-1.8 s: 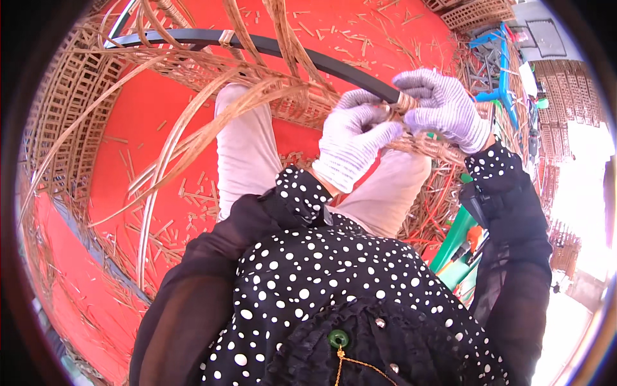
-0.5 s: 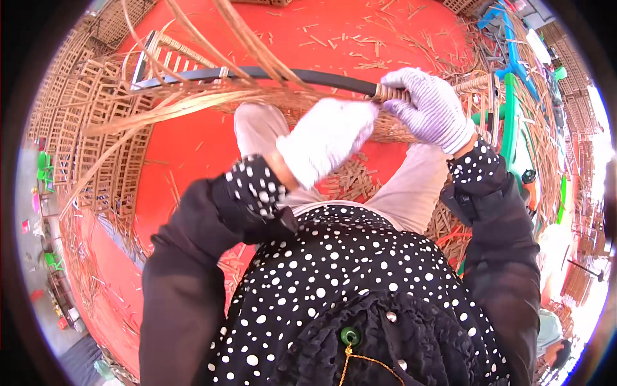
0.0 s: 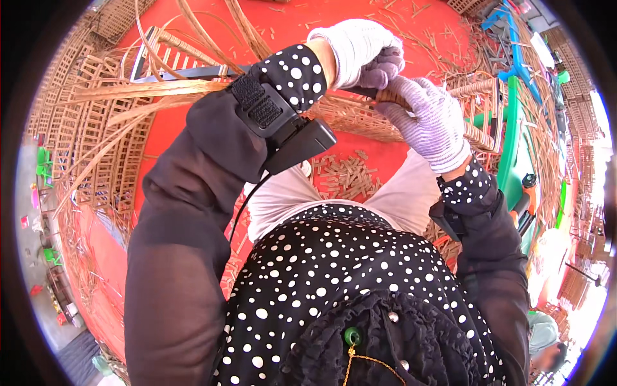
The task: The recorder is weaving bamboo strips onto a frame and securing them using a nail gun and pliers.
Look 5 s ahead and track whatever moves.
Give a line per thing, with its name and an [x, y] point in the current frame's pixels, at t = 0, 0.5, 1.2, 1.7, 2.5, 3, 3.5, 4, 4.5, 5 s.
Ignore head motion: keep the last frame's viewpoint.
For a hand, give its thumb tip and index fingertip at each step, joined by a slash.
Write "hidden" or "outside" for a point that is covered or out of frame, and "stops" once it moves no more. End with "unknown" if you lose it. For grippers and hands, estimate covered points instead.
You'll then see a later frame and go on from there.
woven bamboo frame with black rim: [333, 104] [299, 91] [300, 93] [353, 114] [450, 126] [387, 106] [338, 114] [339, 118] [337, 122] [352, 124]
orange and black nail gun: [524, 205] [524, 205] [524, 205] [524, 205] [524, 205] [520, 214] [549, 204] [513, 166] [501, 154] [499, 151]
left hand: [400, 40]/[398, 57] [345, 104]/[352, 106] [371, 96]/[377, 104] [379, 73]/[376, 76] [364, 89]/[360, 85] [377, 90]/[359, 91] [388, 97]/[371, 97] [398, 100]/[381, 101] [382, 107]/[381, 108] [380, 99]/[391, 100]
right hand: [382, 110]/[391, 90] [387, 99]/[383, 83] [388, 101]/[380, 79] [372, 96]/[384, 85] [360, 103]/[364, 95] [521, 208]/[531, 201] [553, 214]/[552, 203] [497, 217]/[498, 203] [485, 215]/[484, 201] [476, 218]/[475, 207]

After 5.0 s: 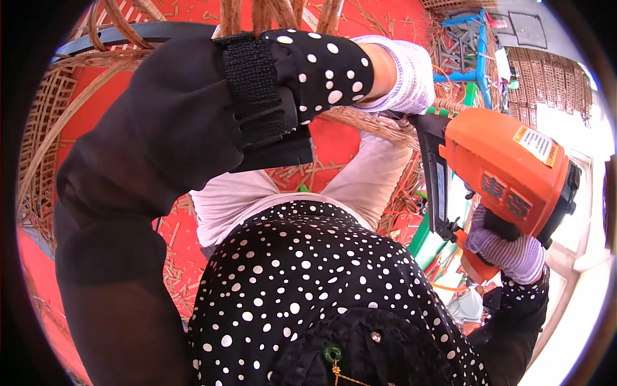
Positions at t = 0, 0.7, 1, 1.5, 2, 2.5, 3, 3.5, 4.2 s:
woven bamboo frame with black rim: [347, 118] [359, 119] [359, 120] [357, 118] [336, 96] [281, 76] [289, 68] [305, 83] [324, 91]
orange and black nail gun: [494, 183] [501, 178] [501, 178] [499, 175] [496, 205] [462, 208] stops
red-handled pliers: [454, 260] [454, 260] [454, 260] [454, 260] [454, 260] [454, 260] [450, 260] [482, 160] [445, 119]
left hand: [389, 101]/[397, 102] [402, 107]/[408, 100] [409, 113]/[414, 104] [410, 102]/[403, 97] [386, 125]/[385, 98] [345, 68]/[390, 58] [365, 60]/[402, 42] [368, 71]/[414, 86] [370, 69]/[414, 80]
right hand: [475, 237]/[472, 226] [479, 226]/[482, 214] [476, 231]/[476, 218] [480, 219]/[476, 195] [495, 208]/[492, 207] [476, 215]/[465, 212] [431, 260]/[440, 260] [454, 154]/[471, 115] [421, 139]/[435, 83]

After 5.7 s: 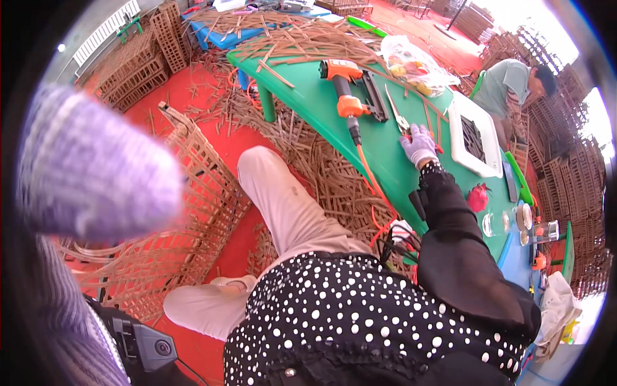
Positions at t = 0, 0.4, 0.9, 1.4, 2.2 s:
right hand: [402, 136]/[414, 122] [393, 154]/[403, 132] [353, 134]/[357, 112] [311, 141]/[306, 104] [294, 138]/[288, 108]

